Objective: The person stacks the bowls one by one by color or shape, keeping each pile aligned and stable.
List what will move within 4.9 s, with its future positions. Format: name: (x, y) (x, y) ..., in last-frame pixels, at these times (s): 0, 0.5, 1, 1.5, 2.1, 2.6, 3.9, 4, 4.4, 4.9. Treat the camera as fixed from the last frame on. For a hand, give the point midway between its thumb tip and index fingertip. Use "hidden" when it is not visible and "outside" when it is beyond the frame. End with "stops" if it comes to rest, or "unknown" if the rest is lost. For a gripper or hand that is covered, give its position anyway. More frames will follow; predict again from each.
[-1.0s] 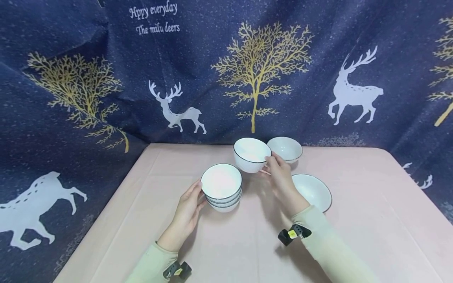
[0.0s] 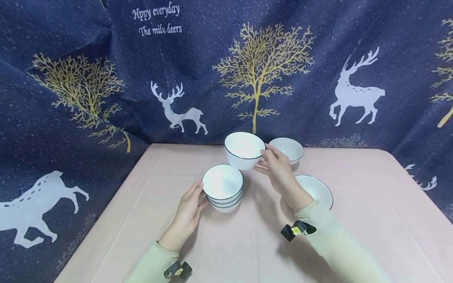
small white bowl with black rim: (244, 149) (233, 154) (224, 161) (220, 168) (217, 174) (217, 175) (223, 179) stops
right hand: (263, 147) (251, 150) (243, 153) (237, 156) (234, 161) (234, 162) (237, 168) (238, 168) (242, 167) (251, 162)

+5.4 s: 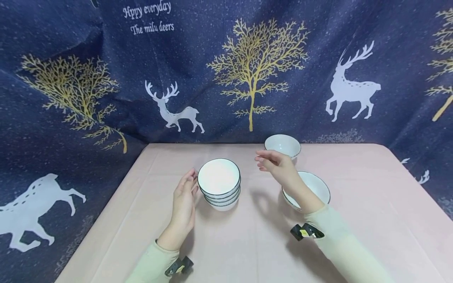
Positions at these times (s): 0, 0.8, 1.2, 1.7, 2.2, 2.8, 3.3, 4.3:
left hand: (190, 173) (192, 163) (203, 157) (238, 154) (265, 160) (276, 173) (280, 180) (284, 188)
right hand: (258, 156) (282, 153) (293, 154) (309, 156) (322, 161) (329, 167) (330, 170) (327, 173)

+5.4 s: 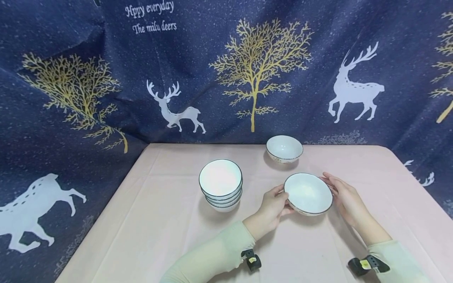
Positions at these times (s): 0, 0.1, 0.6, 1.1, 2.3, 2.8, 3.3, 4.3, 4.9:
wide shallow floral bowl: (308, 194) (308, 194) (301, 194) (289, 192) (282, 194) stops
left hand: (287, 190) (287, 190) (279, 190) (268, 189) (261, 192) stops
right hand: (329, 175) (329, 175) (325, 172) (313, 170) (303, 175) (304, 170) (309, 163) (302, 153) (299, 152)

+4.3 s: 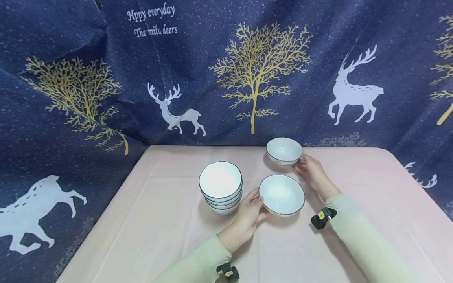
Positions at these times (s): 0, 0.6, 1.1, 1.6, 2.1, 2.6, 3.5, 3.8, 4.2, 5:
wide shallow floral bowl: (285, 151) (284, 151) (286, 151) (290, 153) (294, 154) (294, 156) (295, 164) (295, 167) (292, 171) (283, 180)
right hand: (302, 155) (299, 154) (301, 156) (306, 156) (312, 155) (313, 157) (316, 162) (317, 164) (312, 167) (302, 171)

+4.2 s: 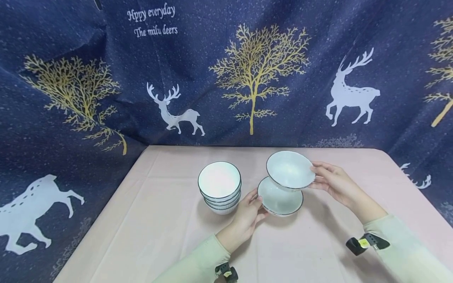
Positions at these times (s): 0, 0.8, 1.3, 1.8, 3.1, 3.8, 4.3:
wide shallow floral bowl: (280, 199) (280, 204) (281, 208) (281, 211) stops
wide shallow floral bowl: (291, 171) (282, 179) (280, 184) (279, 188) (281, 190) stops
right hand: (310, 167) (301, 172) (297, 174) (297, 177) (297, 178) stops

